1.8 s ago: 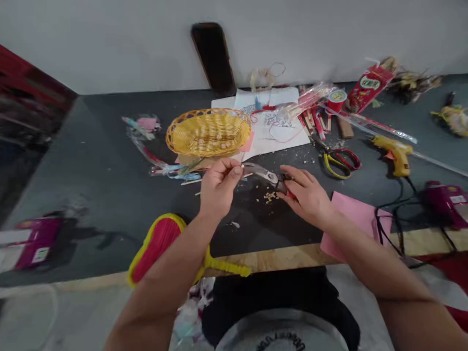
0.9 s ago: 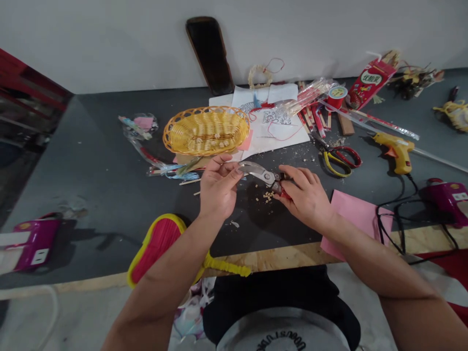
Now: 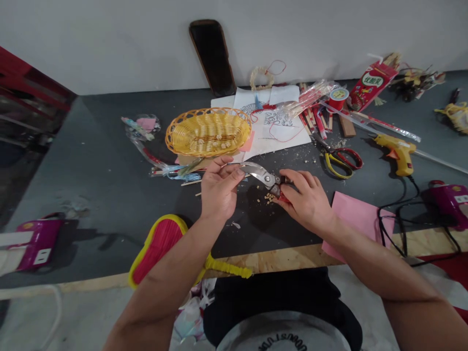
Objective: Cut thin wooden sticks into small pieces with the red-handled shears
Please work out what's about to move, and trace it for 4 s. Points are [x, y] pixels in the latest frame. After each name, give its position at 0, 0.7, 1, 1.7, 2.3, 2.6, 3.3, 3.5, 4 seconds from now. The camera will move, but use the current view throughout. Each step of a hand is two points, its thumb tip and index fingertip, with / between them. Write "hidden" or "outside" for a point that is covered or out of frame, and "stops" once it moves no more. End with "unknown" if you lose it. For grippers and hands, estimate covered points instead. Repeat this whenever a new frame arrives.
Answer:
red-handled shears: [272, 182] [271, 184] [279, 178] [303, 160] [300, 161] [299, 161] [276, 177] [275, 181] [272, 185]
long thin wooden stick: [196, 181] [196, 181] [196, 181] [196, 181] [196, 181] [196, 181] [233, 164] [231, 164] [239, 167]
blue string tassel: [190, 177] [190, 177] [190, 177] [190, 177] [190, 177] [190, 177] [247, 183] [247, 182] [254, 187]
left hand: [246, 169]/[231, 161] [249, 172]/[230, 164] [248, 170]/[230, 164] [250, 182]/[258, 181] [260, 187]/[259, 189] [248, 175]/[251, 172] [237, 165]/[242, 159] [232, 163]/[234, 160] [241, 170]/[241, 172]
right hand: [276, 196]/[279, 193] [277, 199]/[279, 195] [278, 193]/[282, 192] [295, 173]/[295, 170] [295, 174]/[292, 169] [295, 175]/[292, 170] [286, 193]/[281, 192] [284, 195]/[280, 194] [279, 200]/[277, 199]

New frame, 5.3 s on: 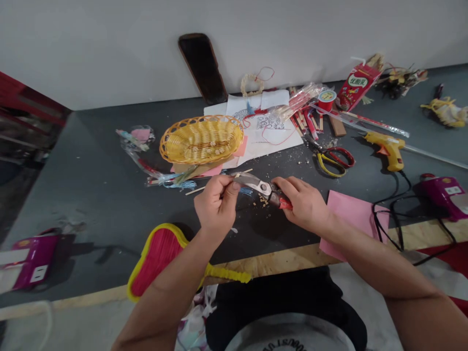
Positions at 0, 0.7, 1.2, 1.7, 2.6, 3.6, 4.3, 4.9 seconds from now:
left hand: [237, 181]/[237, 186] [242, 183]/[242, 185] [238, 184]/[238, 189] [241, 184]/[238, 189] [244, 184]/[239, 185] [241, 184]/[240, 189] [243, 184]/[242, 191] [243, 185]/[244, 193]

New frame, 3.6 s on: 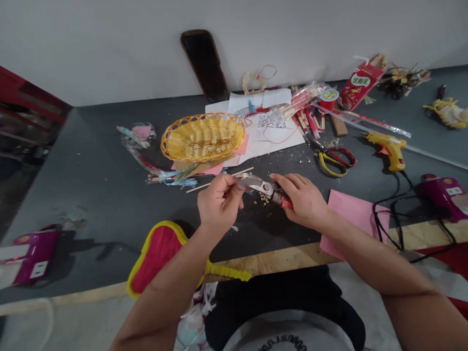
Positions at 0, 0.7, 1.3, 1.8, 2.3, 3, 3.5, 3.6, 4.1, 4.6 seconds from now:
red-handled shears: [271, 191] [271, 192] [270, 192] [272, 193] [271, 189] [273, 192] [287, 162] [290, 160] [294, 165] [299, 160]
long thin wooden stick: [238, 180] [238, 181] [238, 181] [240, 181] [240, 179] [239, 181] [241, 178] [240, 178] [208, 200] [203, 190]
blue string tassel: [248, 190] [248, 190] [248, 190] [248, 190] [248, 190] [248, 190] [248, 190] [248, 190] [248, 190] [232, 183]
left hand: [243, 182]/[241, 187] [245, 182]/[243, 189] [244, 184]/[245, 191] [249, 182]/[242, 194] [245, 181]/[244, 185] [252, 184]/[247, 193] [245, 180]/[243, 184] [243, 179]/[241, 182] [240, 183]/[238, 178] [221, 173]/[226, 168]
right hand: [285, 199]/[269, 177] [286, 203]/[270, 184] [286, 201]/[269, 177] [287, 203]/[269, 184] [287, 199]/[270, 178] [286, 200]/[272, 187] [290, 176]/[291, 159] [291, 174]/[293, 158] [293, 172]/[299, 173] [297, 169]/[308, 173]

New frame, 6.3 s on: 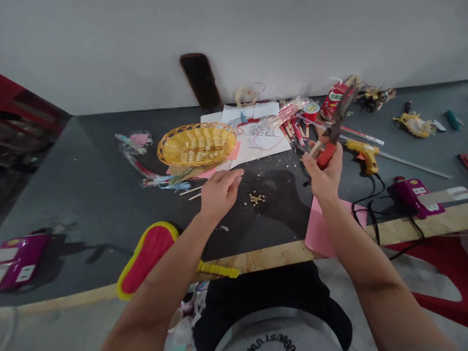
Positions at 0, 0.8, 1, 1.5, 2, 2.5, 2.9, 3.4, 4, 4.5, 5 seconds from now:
red-handled shears: [333, 134] [342, 136] [343, 136] [334, 137] [301, 149] [294, 155] [287, 163] [260, 181] [252, 187] [254, 189] [257, 194]
long thin wooden stick: [197, 196] [263, 164] [267, 163] [266, 164] [229, 194] [210, 184] [209, 185] [220, 172] [222, 182] [224, 183] [227, 186]
left hand: [239, 178]/[243, 171] [287, 166]/[285, 164] [288, 164]/[286, 165] [292, 168]/[288, 169] [252, 191]/[258, 188] [236, 175]/[238, 171] [235, 177]/[239, 174] [224, 173]/[227, 171] [230, 181]/[233, 179] [234, 181]/[238, 182] [236, 186]/[241, 187]
right hand: [305, 155]/[318, 141] [321, 145]/[329, 135] [321, 143]/[328, 135] [315, 147]/[321, 140] [293, 163]/[293, 158] [288, 171]/[286, 161] [285, 174]/[279, 167] [274, 194]/[260, 185] [266, 197]/[255, 192] [270, 199]/[258, 192] [271, 203]/[254, 180]

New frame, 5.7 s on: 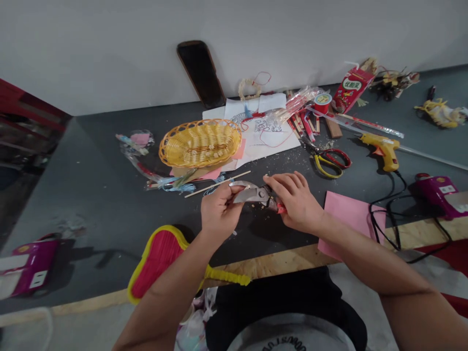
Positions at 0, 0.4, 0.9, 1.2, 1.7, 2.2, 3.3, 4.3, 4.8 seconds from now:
left hand: [244, 194]/[249, 194] [247, 192]/[251, 195] [245, 190]/[245, 192] [251, 196]/[247, 195] [252, 193]/[248, 194] [248, 193]/[251, 195] [247, 190]/[249, 195] [251, 191]/[250, 193] [255, 199]/[245, 197]

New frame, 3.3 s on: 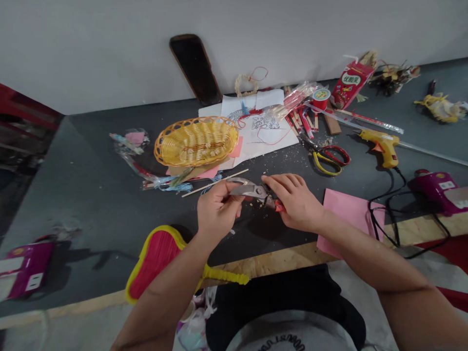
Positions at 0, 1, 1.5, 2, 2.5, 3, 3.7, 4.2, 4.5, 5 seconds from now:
long thin wooden stick: [232, 191] [232, 191] [232, 197] [232, 190] [231, 199] [228, 214] [232, 198] [233, 195] [232, 191] [232, 204]
left hand: [245, 189]/[246, 194] [249, 190]/[248, 192] [252, 198]/[243, 196] [248, 189]/[247, 192] [253, 194]/[245, 195] [253, 200]/[244, 200] [249, 195]/[245, 195] [251, 192]/[248, 192] [245, 191]/[245, 198] [255, 199]/[245, 199]

